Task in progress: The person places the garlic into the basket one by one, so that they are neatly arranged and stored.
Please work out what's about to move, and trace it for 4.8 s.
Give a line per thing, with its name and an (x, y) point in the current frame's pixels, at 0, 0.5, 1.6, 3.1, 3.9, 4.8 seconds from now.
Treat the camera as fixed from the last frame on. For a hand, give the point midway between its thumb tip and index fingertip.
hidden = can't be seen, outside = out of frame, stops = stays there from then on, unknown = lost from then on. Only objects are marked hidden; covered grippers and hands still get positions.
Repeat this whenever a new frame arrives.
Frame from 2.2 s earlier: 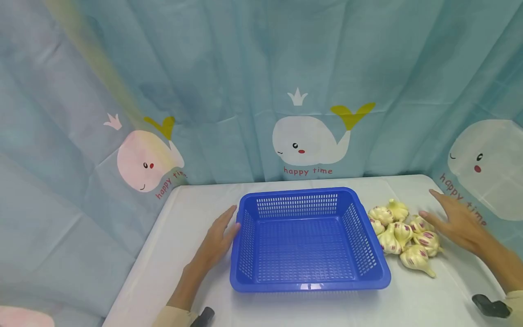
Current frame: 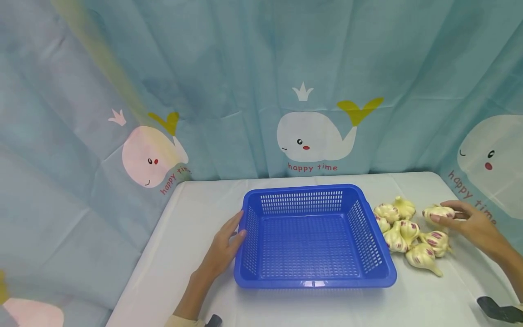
white garlic bulb with purple spots: (438, 215) (435, 205) (400, 201) (357, 187) (334, 182) (318, 185)
right hand: (439, 212) (433, 202) (401, 199) (355, 186) (334, 181) (316, 186)

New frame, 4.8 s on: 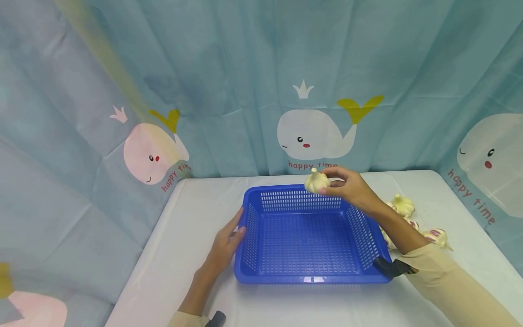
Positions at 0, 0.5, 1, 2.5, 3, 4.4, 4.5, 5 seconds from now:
white garlic bulb with purple spots: (317, 183) (305, 189) (296, 197) (281, 208) (278, 212) (270, 216) stops
right hand: (315, 183) (303, 189) (294, 197) (280, 209) (275, 214) (270, 219) stops

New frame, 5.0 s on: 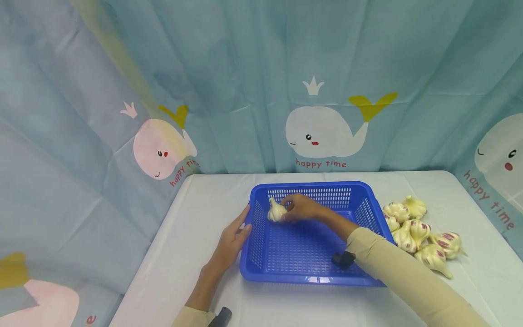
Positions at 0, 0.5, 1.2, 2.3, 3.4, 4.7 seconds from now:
right hand: (276, 215) (280, 212) (292, 200) (345, 202) (411, 215) (459, 225)

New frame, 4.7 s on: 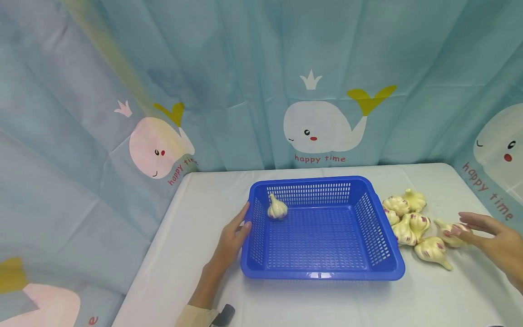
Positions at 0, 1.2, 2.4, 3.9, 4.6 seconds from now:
white garlic bulb with purple spots: (454, 234) (448, 232) (449, 223) (427, 204) (406, 187)
right hand: (458, 218) (455, 230) (447, 222) (430, 201) (411, 188)

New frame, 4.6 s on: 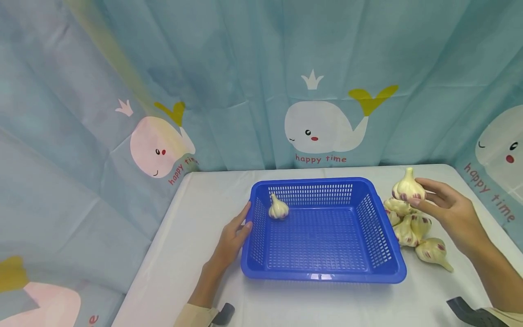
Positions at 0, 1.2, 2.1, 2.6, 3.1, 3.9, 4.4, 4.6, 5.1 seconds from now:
white garlic bulb with purple spots: (409, 189) (374, 174) (356, 172) (345, 170) (334, 172) (319, 180) (312, 188) (309, 191) (304, 198)
right hand: (414, 190) (377, 175) (358, 172) (347, 170) (334, 172) (317, 181) (310, 189) (307, 193) (303, 200)

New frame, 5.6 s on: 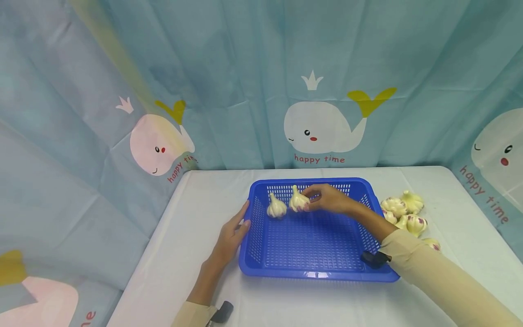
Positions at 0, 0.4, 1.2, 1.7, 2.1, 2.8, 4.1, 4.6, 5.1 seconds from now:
right hand: (298, 203) (294, 208) (292, 210) (293, 207) (299, 200) (317, 184) (380, 198) (403, 212) (426, 220)

